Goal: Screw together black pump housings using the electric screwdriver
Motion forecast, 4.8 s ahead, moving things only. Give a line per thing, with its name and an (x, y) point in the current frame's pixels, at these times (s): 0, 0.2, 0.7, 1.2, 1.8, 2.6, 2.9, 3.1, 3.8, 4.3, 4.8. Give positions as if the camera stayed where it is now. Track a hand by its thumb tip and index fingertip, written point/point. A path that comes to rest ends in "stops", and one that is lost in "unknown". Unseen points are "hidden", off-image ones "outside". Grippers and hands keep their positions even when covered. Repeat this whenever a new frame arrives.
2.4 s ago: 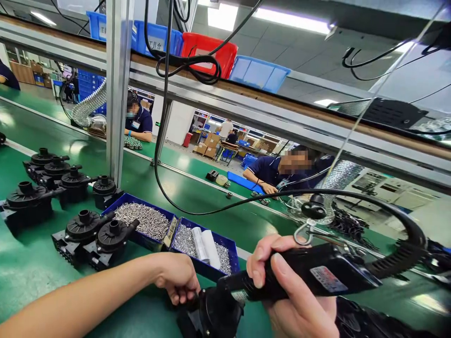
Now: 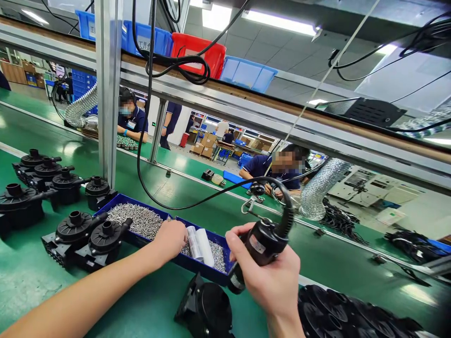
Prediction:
black electric screwdriver: (255, 252) (283, 259) (272, 256) (253, 255) (248, 256) (251, 248) (252, 250) (252, 249) (253, 251) (251, 251) (242, 252)
black pump housing: (206, 308) (206, 308) (206, 305) (209, 307) (215, 310) (223, 304) (222, 304) (225, 301) (227, 299) (223, 302) (238, 317)
left hand: (180, 241)/(182, 248) (185, 249)/(188, 255) (192, 296)/(187, 292) (213, 323)/(194, 294) (214, 315)/(197, 289) (216, 313)/(202, 286) (213, 311)/(202, 288) (211, 309)/(201, 287) (211, 308)/(201, 287) (215, 312)/(202, 287) (183, 246)/(184, 243)
right hand: (229, 230)/(235, 238) (252, 234)/(266, 235) (248, 237)/(258, 238) (233, 236)/(240, 236) (232, 253)/(235, 243) (279, 244)/(242, 218) (262, 247)/(240, 227) (266, 246)/(237, 229) (238, 242)/(235, 236) (231, 245)/(235, 245) (221, 230)/(225, 230)

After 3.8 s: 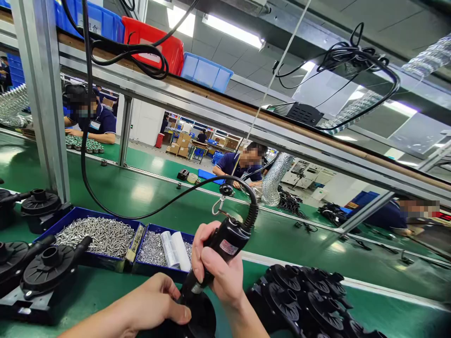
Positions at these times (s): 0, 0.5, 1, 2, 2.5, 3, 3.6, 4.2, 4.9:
black electric screwdriver: (218, 253) (217, 253) (209, 255) (227, 250) (240, 251) (243, 255) (235, 262) (236, 262) (227, 268)
black pump housing: (192, 317) (187, 324) outside outside outside (201, 337) outside outside outside
left hand: (185, 320)/(176, 298) (190, 323)/(177, 298) (155, 257)/(157, 253) (164, 297)/(170, 299) (155, 306)/(160, 309) (174, 326)/(177, 327) (175, 329)/(180, 322) (190, 334)/(176, 332) outside/(186, 328)
right hand: (204, 247)/(202, 239) (197, 251)/(203, 249) (187, 235)/(193, 234) (205, 233)/(206, 233) (218, 235)/(223, 233) (222, 239)/(227, 235) (222, 254)/(220, 245) (222, 259)/(219, 250) (214, 278)/(211, 258)

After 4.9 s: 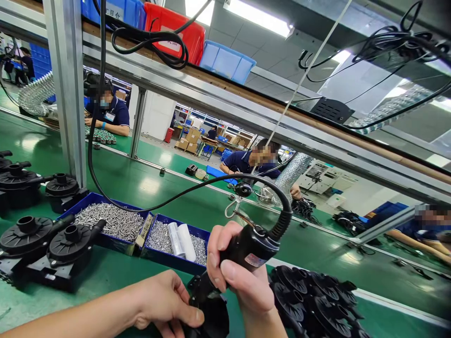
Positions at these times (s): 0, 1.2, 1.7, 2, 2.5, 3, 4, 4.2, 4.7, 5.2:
black electric screwdriver: (238, 259) (240, 255) (246, 261) (246, 263) (247, 266) (246, 266) (269, 259) (274, 257) (255, 258) (241, 256)
black pump housing: (206, 315) (222, 316) (225, 314) (223, 317) (224, 318) (219, 321) (198, 305) (198, 305) (191, 301) (197, 308)
left hand: (209, 328)/(190, 311) (197, 317)/(191, 302) (204, 321)/(187, 302) (204, 321)/(187, 302) (210, 325)/(190, 308) (203, 322)/(190, 302) (165, 239)/(167, 245) (167, 274)/(170, 280) (170, 295)/(173, 294) outside/(177, 306)
right hand: (224, 266)/(222, 248) (270, 250)/(225, 233) (255, 260)/(225, 242) (275, 261)/(226, 245) (228, 288)/(228, 268) (235, 288)/(229, 266) (247, 234)/(252, 234) (254, 235)/(262, 233) (241, 237)/(243, 236) (226, 241)/(227, 238)

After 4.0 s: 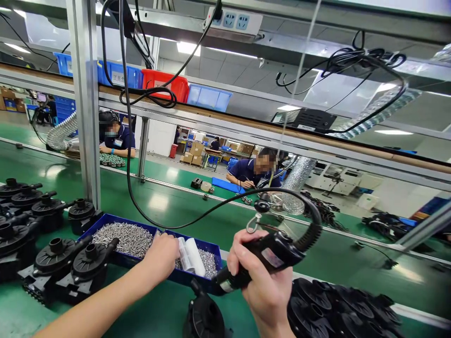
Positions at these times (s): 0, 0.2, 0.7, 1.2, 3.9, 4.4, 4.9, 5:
black electric screwdriver: (259, 262) (263, 259) (246, 261) (235, 260) hidden hidden (248, 242) (262, 239)
black pump housing: (88, 268) (88, 268) (88, 268) (88, 268) (88, 268) (84, 267) (128, 289) (145, 297)
left hand: (174, 254)/(176, 260) (178, 290)/(180, 296) (182, 313)/(185, 310) outside/(189, 324) unknown
right hand: (239, 241)/(244, 240) (245, 240)/(252, 239) (233, 243)/(236, 242) (221, 249)/(223, 246) unknown

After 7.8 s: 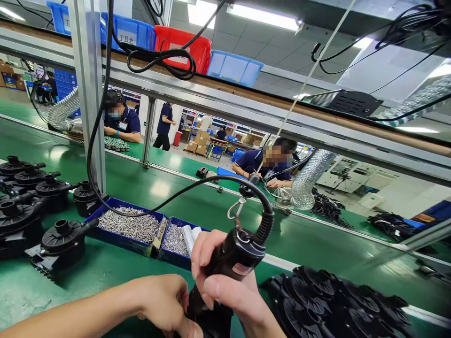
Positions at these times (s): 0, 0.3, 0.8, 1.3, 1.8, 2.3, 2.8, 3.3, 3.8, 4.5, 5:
black electric screwdriver: (229, 269) (229, 275) (223, 261) (224, 254) (223, 253) (223, 250) (228, 251) (228, 253) (229, 253) (224, 259) (222, 252)
black pump housing: hidden hidden (201, 316) (189, 305) (189, 305) (187, 301) (189, 303) (197, 303) (197, 304) (195, 306) (189, 311)
right hand: (209, 287)/(206, 263) (212, 300)/(212, 284) (200, 265)/(201, 253) (199, 244)/(202, 242) (198, 242)/(202, 240) (199, 240)/(204, 240) (213, 239)/(218, 234) (212, 242)/(214, 236) (216, 240)/(219, 235) (209, 264)/(212, 255) (200, 239)/(199, 242)

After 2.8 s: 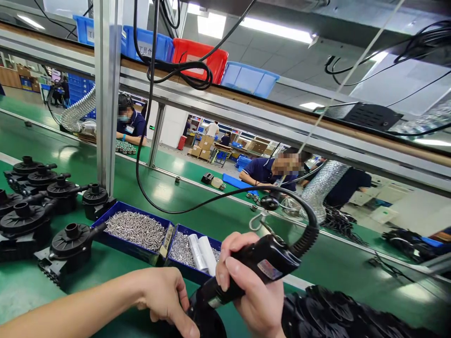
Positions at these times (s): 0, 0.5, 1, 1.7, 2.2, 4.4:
black electric screwdriver: (247, 270) (248, 273) (249, 272) (243, 279) (240, 270) (250, 288)
black pump housing: (203, 324) (210, 324) (211, 326) (211, 329) (206, 336) (207, 329)
left hand: outside/(182, 313) outside/(189, 317) outside/(190, 316) outside/(193, 316) (184, 253)/(186, 254) outside
right hand: (230, 255)/(234, 250) (229, 258)/(231, 252) (233, 257)/(236, 251) (227, 284)/(229, 273) (215, 255)/(214, 257) (229, 278)/(229, 271)

